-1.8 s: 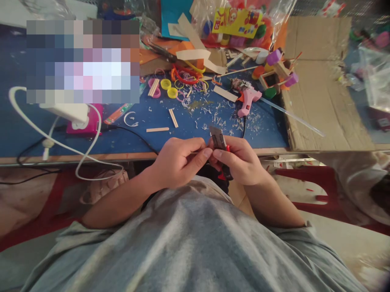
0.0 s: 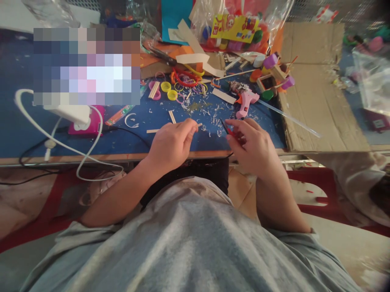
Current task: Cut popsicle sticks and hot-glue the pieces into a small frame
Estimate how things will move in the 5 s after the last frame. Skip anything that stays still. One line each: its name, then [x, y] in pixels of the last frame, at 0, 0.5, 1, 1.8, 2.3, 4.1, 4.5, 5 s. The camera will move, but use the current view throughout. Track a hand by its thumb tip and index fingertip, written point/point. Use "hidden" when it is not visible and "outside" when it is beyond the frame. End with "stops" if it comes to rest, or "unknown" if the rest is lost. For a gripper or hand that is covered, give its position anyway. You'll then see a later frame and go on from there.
red utility knife: [233, 133] [221, 127] [211, 123] stops
scissors with red and yellow handles: [177, 67] [177, 67] [177, 67] [174, 59] [196, 14] [202, 73] [192, 86] [191, 85]
short wooden stick: [199, 125] hidden hidden [161, 65] [165, 71] [139, 38] hidden hidden
long beige paper strip: [192, 58] [192, 58] [192, 58] hidden hidden [162, 69] [159, 73] [159, 73]
left hand: [194, 129]/[196, 133] [220, 105]/[219, 110] [212, 119]/[199, 117] [167, 66]/[171, 82] [170, 74]/[174, 87] [144, 37]/[157, 59] [167, 69]/[176, 85] [171, 75]/[175, 101]
right hand: [228, 137]/[222, 123] [209, 116]/[207, 117] [216, 96]/[211, 97] [176, 61]/[180, 54] [220, 4]/[203, 48] [197, 98]/[195, 84] [190, 115]/[194, 100] [190, 115]/[190, 102]

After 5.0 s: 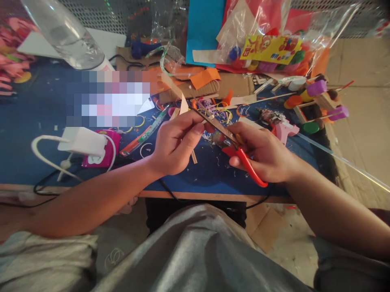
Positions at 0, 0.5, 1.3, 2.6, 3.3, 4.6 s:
scissors with red and yellow handles: [233, 143] [234, 143] [237, 143] [238, 144] [232, 140] [239, 151]
left hand: [204, 122]/[204, 145] [205, 124]/[203, 146] [211, 127]/[213, 139] [220, 124]/[211, 144] [220, 122]/[206, 139] [229, 145]/[203, 160]
right hand: [222, 165]/[219, 141] [222, 166]/[219, 141] [226, 150]/[230, 144] [229, 155]/[234, 144] [230, 152]/[233, 139] [235, 163]/[231, 149]

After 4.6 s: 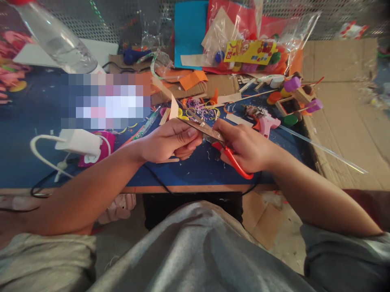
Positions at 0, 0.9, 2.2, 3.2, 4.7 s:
left hand: [206, 132]/[189, 151] [201, 123]/[197, 133] [202, 120]/[199, 132] [206, 120]/[198, 137] [203, 113]/[195, 136]
right hand: [222, 154]/[217, 142] [219, 150]/[220, 139] [218, 148]/[220, 134] [218, 151]/[221, 140] [217, 148]/[221, 139]

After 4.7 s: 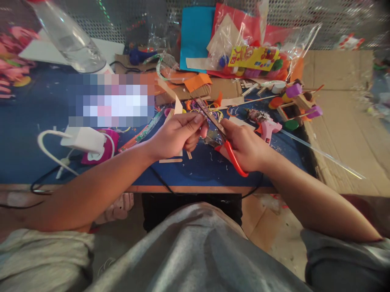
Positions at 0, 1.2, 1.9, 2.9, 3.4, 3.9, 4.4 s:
scissors with red and yellow handles: [224, 136] [229, 128] [226, 136] [228, 137] [227, 138] [235, 130] [229, 134]
left hand: [211, 114]/[201, 137] [207, 116]/[199, 139] [210, 120]/[195, 140] [216, 125]/[208, 142] [217, 130]/[205, 145] [210, 122]/[194, 144] [210, 122]/[203, 139]
right hand: [220, 149]/[225, 140] [223, 142]/[223, 131] [224, 147]/[219, 136] [224, 148]/[217, 138] [225, 150]/[221, 142] [229, 142]/[230, 135] [227, 146]/[223, 136]

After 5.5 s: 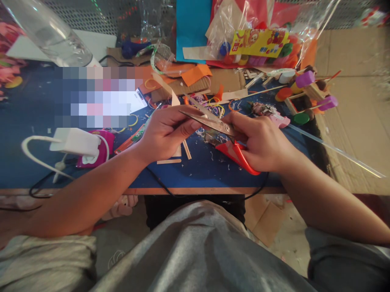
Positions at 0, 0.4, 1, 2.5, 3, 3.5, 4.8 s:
scissors with red and yellow handles: [230, 132] [229, 132] [234, 126] [235, 122] [236, 108] [225, 111] [211, 108]
short wooden stick: hidden hidden [202, 117] [202, 114] [197, 111] [170, 85] [184, 148]
left hand: [209, 126]/[195, 133] [212, 125]/[194, 134] [208, 122]/[208, 132] [204, 116]/[209, 130] [204, 115]/[208, 107] [181, 93]/[178, 77] [186, 160]/[183, 135]
right hand: [227, 146]/[223, 136] [228, 147]/[222, 136] [228, 141]/[226, 132] [231, 135]/[227, 126] [222, 121]/[230, 99] [230, 123]/[228, 104] [192, 164]/[182, 129]

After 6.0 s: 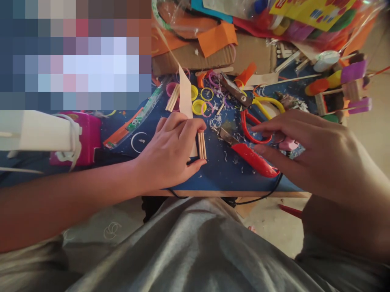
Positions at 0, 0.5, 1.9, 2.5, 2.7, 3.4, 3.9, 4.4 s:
short wooden stick: [199, 145] [201, 146] [201, 146] [199, 146] [198, 146] [195, 146] [198, 142] [199, 126]
short wooden stick: [202, 145] [203, 145] [204, 146] [201, 147] [201, 146] [199, 147] [201, 143] [203, 126]
pink hot glue gun: [295, 114] [295, 114] [295, 114] [295, 114] [295, 114] [298, 122] [388, 105] [366, 104]
left hand: [198, 156]/[204, 133] [198, 155]/[207, 130] [196, 155]/[204, 132] [193, 156]/[202, 135] [192, 155]/[201, 134] [195, 155]/[204, 137] [197, 153]/[202, 131] [206, 153]/[184, 122]
right hand: [255, 147]/[254, 135] [274, 151]/[272, 140] [225, 136]/[200, 133] [225, 134]/[204, 128] [225, 135]/[206, 132] [288, 137]/[316, 129] [339, 138]/[347, 126] [329, 146]/[312, 142]

